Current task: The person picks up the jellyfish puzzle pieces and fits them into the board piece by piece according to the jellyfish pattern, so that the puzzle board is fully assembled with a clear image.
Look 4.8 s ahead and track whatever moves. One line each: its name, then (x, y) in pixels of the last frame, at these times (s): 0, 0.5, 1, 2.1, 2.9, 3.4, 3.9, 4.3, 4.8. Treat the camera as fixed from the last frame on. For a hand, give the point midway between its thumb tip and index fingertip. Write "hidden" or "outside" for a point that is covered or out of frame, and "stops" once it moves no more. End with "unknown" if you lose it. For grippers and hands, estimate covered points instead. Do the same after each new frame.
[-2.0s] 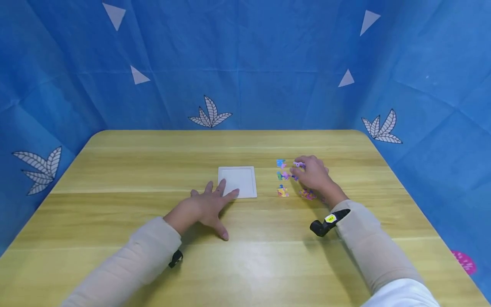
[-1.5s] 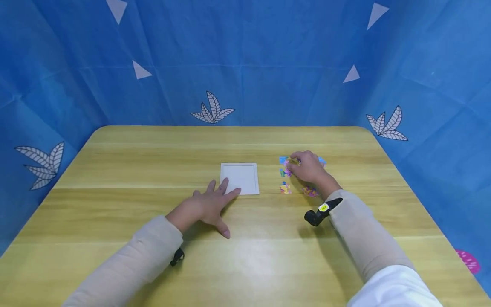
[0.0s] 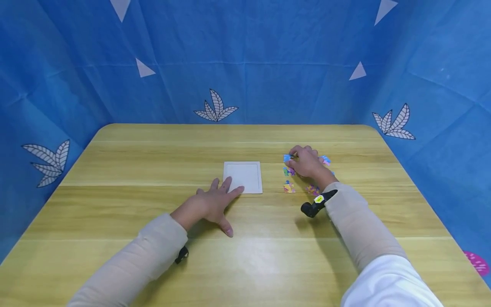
blue and pink corner puzzle piece: (288, 159) (287, 157) (269, 157) (235, 167) stops
right hand: (290, 157) (288, 155) (270, 154) (238, 165) (235, 163) stops

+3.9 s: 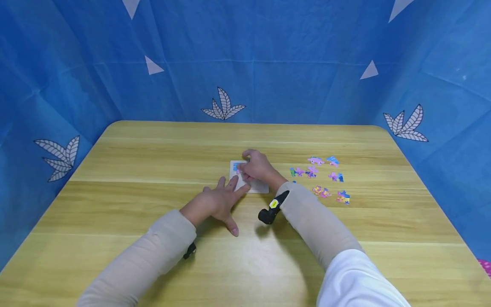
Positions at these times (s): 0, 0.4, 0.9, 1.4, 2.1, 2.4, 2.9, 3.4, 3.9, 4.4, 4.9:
pink jellyfish face puzzle piece: (316, 160) (316, 160) (316, 160) (316, 160) (315, 160) (315, 160) (316, 159) (316, 159) (312, 156) (278, 161) (256, 165)
right hand: (242, 161) (240, 161) (241, 158) (273, 153) (309, 154) (314, 158) (316, 159) (318, 159) (312, 154) (281, 159) (260, 162)

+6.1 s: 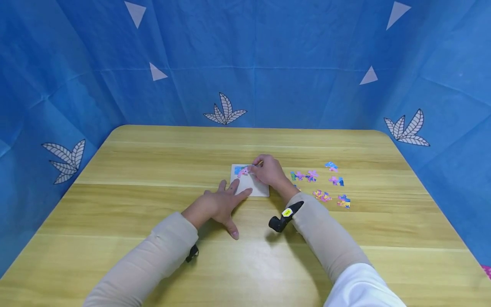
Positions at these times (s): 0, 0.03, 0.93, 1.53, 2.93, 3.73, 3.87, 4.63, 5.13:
right hand: (252, 167) (252, 167) (253, 168) (253, 169) (290, 160) (331, 163) (333, 163) (332, 164) (330, 156)

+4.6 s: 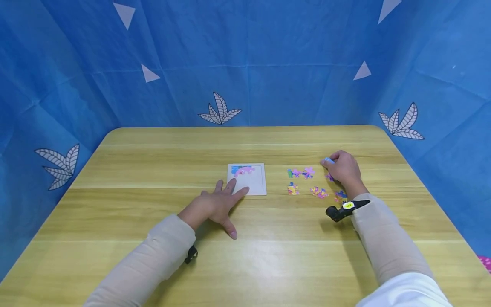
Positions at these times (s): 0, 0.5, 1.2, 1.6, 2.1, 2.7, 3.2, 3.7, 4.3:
blue and pink corner puzzle piece: (328, 161) (328, 157) (282, 162) (259, 170) stops
right hand: (327, 161) (326, 153) (284, 158) (260, 166) stops

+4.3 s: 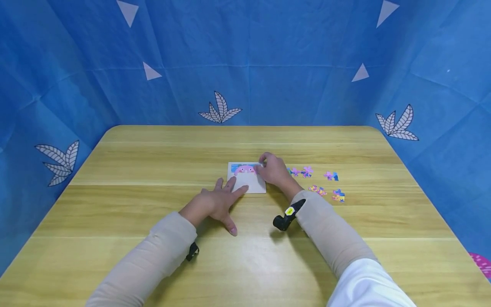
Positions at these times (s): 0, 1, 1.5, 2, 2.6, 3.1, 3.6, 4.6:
green and purple edge puzzle piece: (294, 172) (294, 172) (292, 172) (292, 171) (293, 168) (290, 163) (273, 168) (251, 172)
right hand: (259, 164) (285, 164) (291, 170) (289, 170) (291, 169) (285, 164) (274, 165) (254, 168)

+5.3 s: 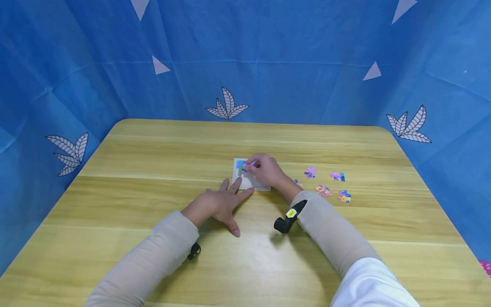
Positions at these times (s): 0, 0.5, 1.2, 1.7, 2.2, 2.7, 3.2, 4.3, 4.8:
right hand: (247, 166) (244, 168) (246, 169) (246, 170) (247, 170) (247, 170) (258, 164) (313, 167) (312, 170)

